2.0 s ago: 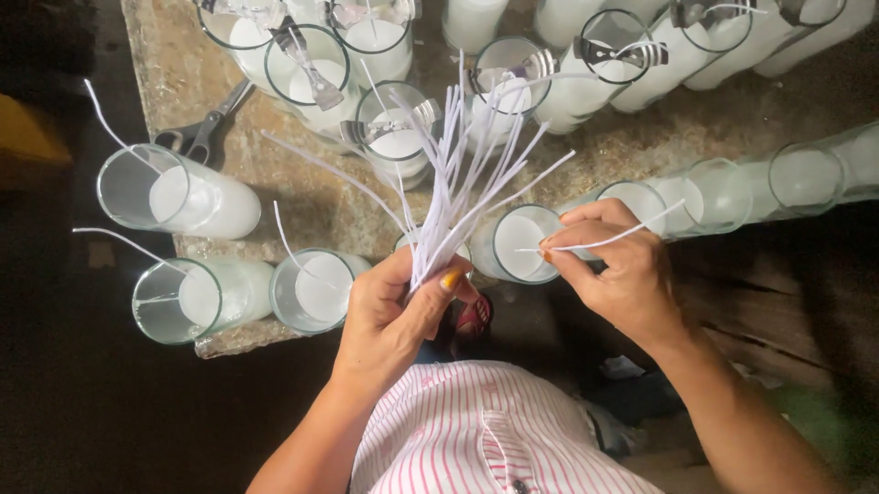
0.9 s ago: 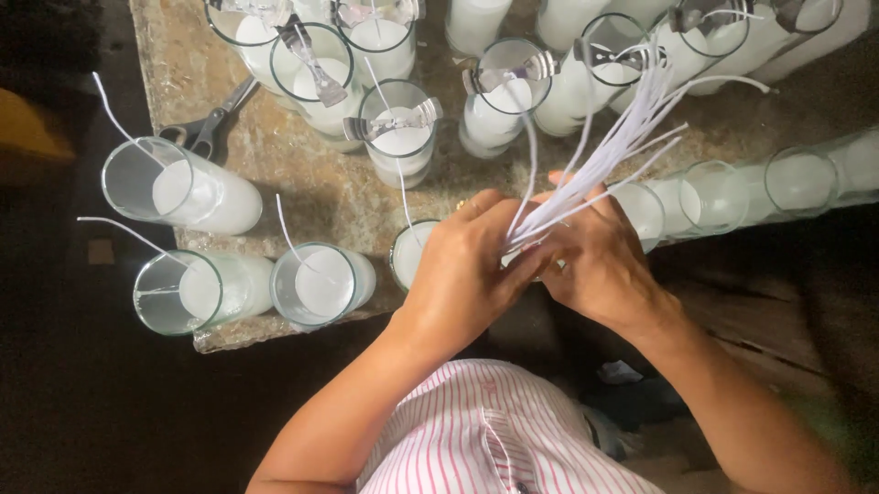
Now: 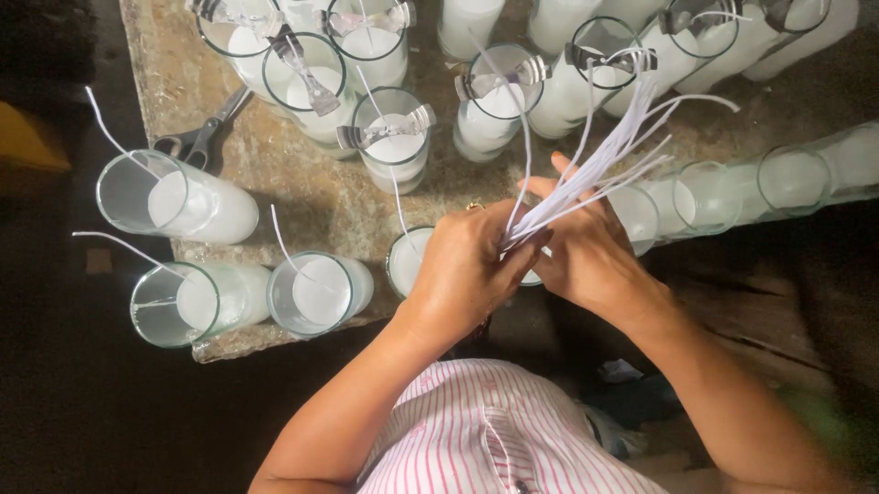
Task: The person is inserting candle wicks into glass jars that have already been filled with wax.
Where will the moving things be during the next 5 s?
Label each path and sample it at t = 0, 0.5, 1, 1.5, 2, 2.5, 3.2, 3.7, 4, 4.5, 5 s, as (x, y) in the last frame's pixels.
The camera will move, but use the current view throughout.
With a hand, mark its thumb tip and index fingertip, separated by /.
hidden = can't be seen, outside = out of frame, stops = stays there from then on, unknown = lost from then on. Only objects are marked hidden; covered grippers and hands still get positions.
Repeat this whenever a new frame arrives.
bundle of white wicks: (580, 185) (573, 203) (534, 184) (662, 204) (686, 193) (577, 185) (578, 178) (661, 128) (654, 140) (684, 143) (750, 152)
white candle wick: (545, 251) (541, 234) (536, 216) (530, 196) stops
white candle wick: hidden hidden hidden (738, 251) (851, 168) (693, 198) (648, 199) (624, 218) (602, 221) (603, 201) (605, 171)
left hand: (538, 246)/(527, 242) (514, 252)/(492, 259) (519, 243)/(513, 255) (661, 266)/(660, 283) (684, 258)/(679, 269) (611, 249)/(618, 258) (608, 236)/(612, 242) (637, 207)/(634, 195) (622, 207)/(617, 202) (684, 218)/(683, 224) (738, 215)/(723, 236)
right hand: (517, 247)/(519, 223) (559, 255)/(555, 236) (625, 260)/(621, 249) (671, 249)/(670, 246) (733, 229)/(753, 218) (646, 219)/(653, 221) (620, 216)/(627, 217) (595, 216)/(597, 210) (586, 219)/(580, 190) (691, 218)/(698, 187) (728, 206)/(733, 208)

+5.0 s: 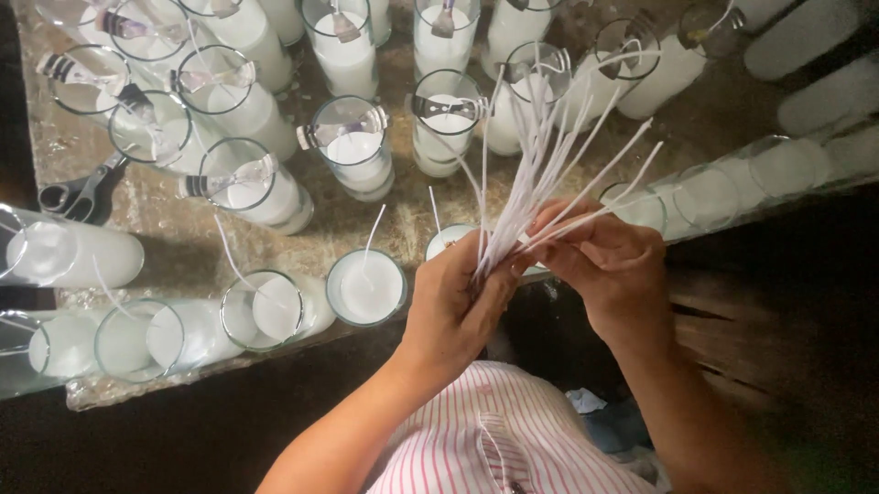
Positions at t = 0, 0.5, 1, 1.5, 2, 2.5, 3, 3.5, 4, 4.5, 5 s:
bundle of white wicks: (522, 199) (534, 202) (448, 195) (428, 198) (442, 193) (492, 189) (657, 175) (677, 186) (679, 188) (597, 186) (591, 188)
white candle wick: (584, 220) (724, 197) (632, 235) (580, 218) (552, 229) (535, 238) (501, 211) stops
white candle wick: hidden hidden hidden hidden hidden hidden (767, 195) (860, 190) (827, 193) (732, 192) (689, 195)
left hand: (516, 259)/(510, 279) (523, 262)/(514, 281) (463, 256)/(474, 254) (451, 249)/(459, 254) (464, 249)/(471, 253) (506, 256)/(505, 265) (633, 258)/(641, 260) (659, 254)/(639, 274) (663, 253)/(652, 271) (599, 247)/(610, 233) (594, 249)/(602, 230)
right hand: (533, 247)/(538, 250) (648, 222)/(643, 220) (601, 241)/(606, 244) (560, 234)/(567, 242) (542, 235)/(549, 235) (527, 245)/(529, 231) (686, 229)/(681, 228) (775, 205)/(804, 196) (773, 218)/(786, 201) (653, 217)/(660, 215) (630, 220)/(636, 220)

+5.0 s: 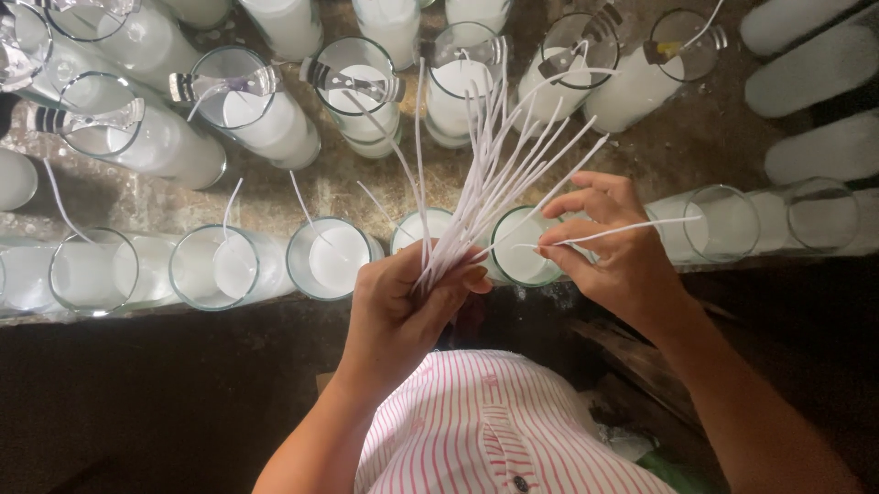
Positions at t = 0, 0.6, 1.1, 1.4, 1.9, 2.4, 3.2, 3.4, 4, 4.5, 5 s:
bundle of white wicks: (474, 206) (574, 180) (581, 200) (576, 195) (504, 138) (570, 179) (625, 171) (605, 170) (641, 179) (587, 183) (501, 193)
white candle wick: (607, 232) (564, 239) (553, 246) hidden hidden hidden hidden hidden (477, 210) stops
white candle wick: hidden hidden hidden hidden (624, 209) (857, 186) (810, 158) (578, 151) stops
white candle wick: hidden hidden hidden hidden hidden hidden hidden hidden (769, 173) outside (686, 232)
left hand: (461, 276)/(477, 256) (556, 259)/(549, 227) (548, 240)/(526, 252) (533, 249)/(514, 251) (522, 219)/(528, 206) (602, 235)/(599, 236) (645, 244)/(628, 236) (614, 232)/(628, 236) (645, 248)/(644, 274) (576, 273)/(586, 256) (537, 252)/(540, 245)
right hand: (541, 246)/(546, 247) (529, 233)/(519, 240) (559, 251)/(550, 221) (587, 256)/(587, 243) (628, 255)/(623, 252) (829, 220)/(829, 216) outside (745, 156)/(782, 105) (691, 217)/(687, 206) outside/(860, 221) (662, 240)/(657, 242)

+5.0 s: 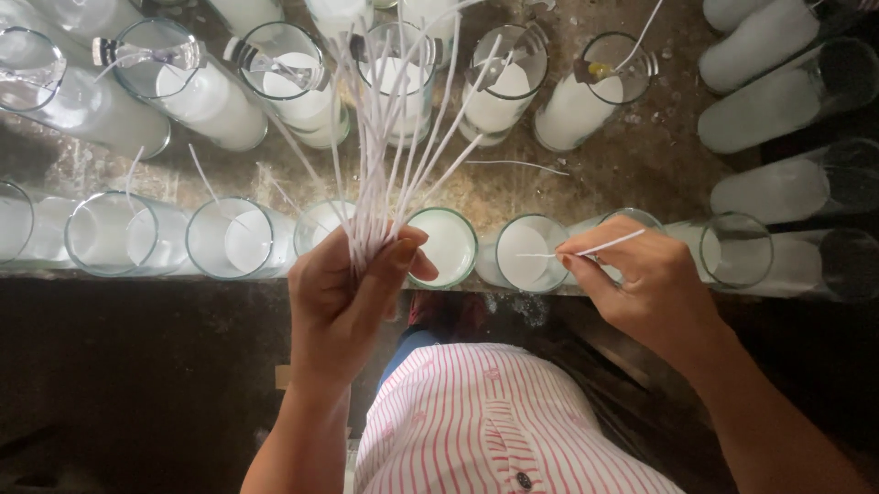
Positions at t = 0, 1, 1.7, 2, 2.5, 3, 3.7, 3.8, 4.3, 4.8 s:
bundle of white wicks: (378, 185) (395, 187) (569, 213) (575, 207) (556, 215) (469, 181) (397, 181) (400, 182) (409, 176) (577, 208)
white candle wick: (588, 250) (547, 248) (520, 229) (507, 220) stops
white candle wick: hidden hidden hidden (677, 234) (806, 213) (763, 237) (700, 223) (698, 223) (616, 226) (643, 198)
left hand: (408, 248)/(418, 242) (418, 249)/(427, 252) (538, 287)/(553, 296) (561, 276)/(579, 276) (562, 275)/(573, 292) (488, 241)/(501, 251) (429, 229)/(446, 237) (432, 226)/(448, 243) (442, 239)/(458, 246) (573, 277)/(578, 281)
right hand: (567, 256)/(562, 257) (533, 251)/(537, 254) (568, 269)/(567, 248) (581, 258)/(585, 264) (749, 226)/(748, 215) (697, 245)/(710, 246) (649, 241)/(655, 240) (651, 239)/(653, 239) (601, 249)/(611, 256) (656, 263)/(665, 247)

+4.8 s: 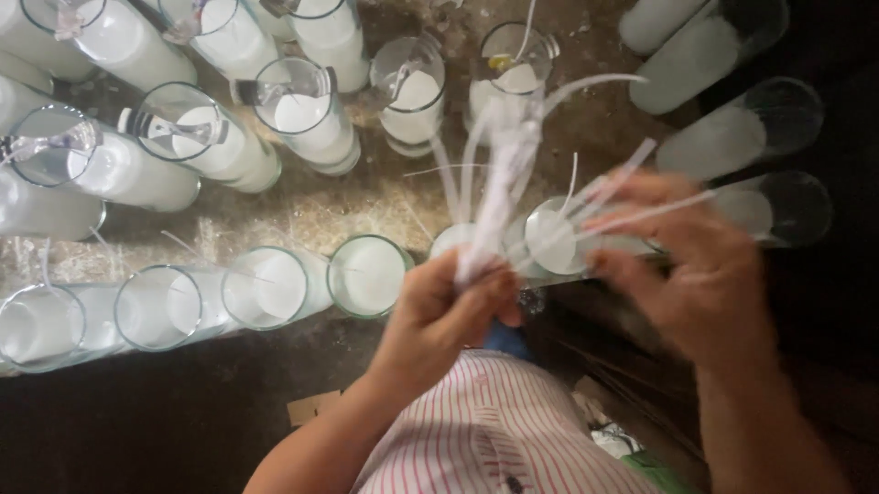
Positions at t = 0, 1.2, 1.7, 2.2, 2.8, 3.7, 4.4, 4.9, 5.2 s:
bundle of white wicks: (494, 213) (649, 170) (570, 177) (526, 179) (529, 178) (585, 178) (688, 176) (712, 174) (672, 163)
white candle wick: hidden outside (737, 220) (728, 223) (713, 227) (643, 240) (719, 208) stops
left hand: (503, 284)/(512, 286) (671, 222)/(666, 239) (608, 231)/(622, 237) (569, 224)/(582, 229) (570, 218)/(584, 224) (619, 232)/(621, 236) (685, 239)/(680, 253) (710, 245)/(693, 268) (690, 233)/(683, 247)
right hand: (585, 253)/(590, 234) (821, 153)/(843, 148) (694, 210)/(708, 207) (688, 212)/(699, 210) (689, 219)/(696, 224) (641, 226)/(636, 219) (787, 187)/(790, 190) outside (858, 206)/(873, 209)

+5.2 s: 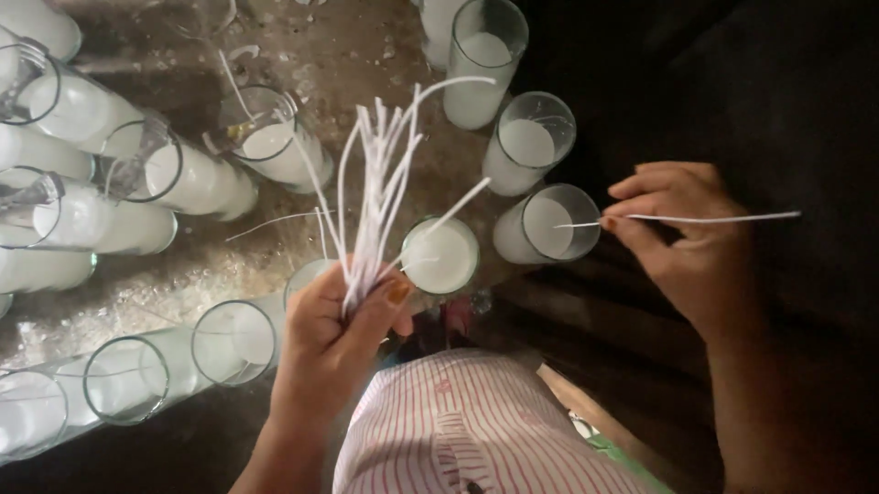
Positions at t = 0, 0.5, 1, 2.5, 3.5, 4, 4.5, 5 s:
bundle of white wicks: (371, 220) (364, 223) (359, 224) (320, 235) (330, 222) (333, 223) (346, 239) (477, 216)
white candle wick: (680, 220) (645, 216) (633, 216) (682, 214) (637, 213) (605, 204) (566, 226) (629, 206)
left hand: (398, 288)/(406, 299) (398, 286)/(406, 305) (393, 287)/(403, 300) (388, 292)/(397, 281) (389, 284)/(397, 271) (390, 287)/(401, 275) (402, 290)/(412, 275) (486, 281)/(499, 291)
right hand: (606, 213)/(613, 216) (581, 217)/(582, 219) (588, 211)/(588, 211) (625, 225)/(655, 247) (590, 224)/(614, 236) (579, 223)/(583, 243) (558, 235)/(565, 238) (492, 268)/(482, 266)

